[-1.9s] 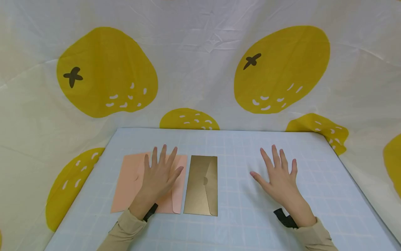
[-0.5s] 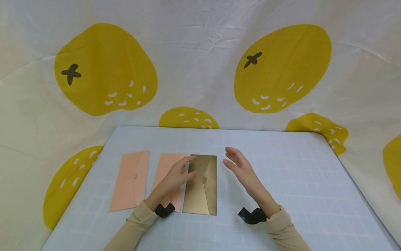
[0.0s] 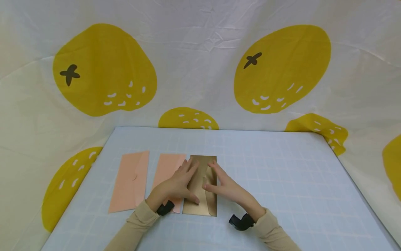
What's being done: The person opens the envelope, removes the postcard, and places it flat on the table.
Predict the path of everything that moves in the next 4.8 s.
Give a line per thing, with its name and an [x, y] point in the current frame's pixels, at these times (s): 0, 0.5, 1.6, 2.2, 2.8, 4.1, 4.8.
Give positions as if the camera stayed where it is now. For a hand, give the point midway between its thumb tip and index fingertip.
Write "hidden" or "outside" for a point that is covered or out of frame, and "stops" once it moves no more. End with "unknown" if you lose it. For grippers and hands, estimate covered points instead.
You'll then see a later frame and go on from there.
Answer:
gold envelope: [201, 185] [201, 185] [202, 185] [207, 186] [215, 186] [221, 187] [222, 187]
right hand: [206, 174] [202, 186] [206, 194] [211, 194] [221, 195] unknown

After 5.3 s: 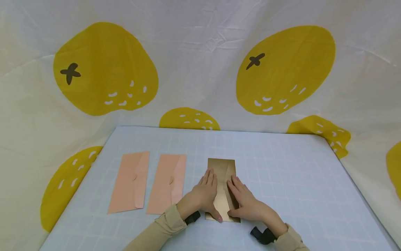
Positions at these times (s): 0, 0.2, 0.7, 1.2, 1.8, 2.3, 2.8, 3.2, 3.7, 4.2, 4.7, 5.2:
right hand: [228, 198] [227, 199] [227, 199] [228, 198] [229, 196] [237, 189] [243, 187] [245, 184] [243, 188] [239, 188] [236, 184] [234, 184]

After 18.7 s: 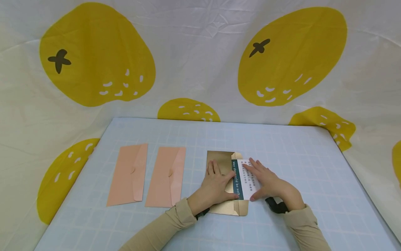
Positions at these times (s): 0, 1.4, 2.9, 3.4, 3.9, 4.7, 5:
white and green postcard: hidden hidden [262, 183] [262, 183] [263, 183] [268, 184] [275, 184]

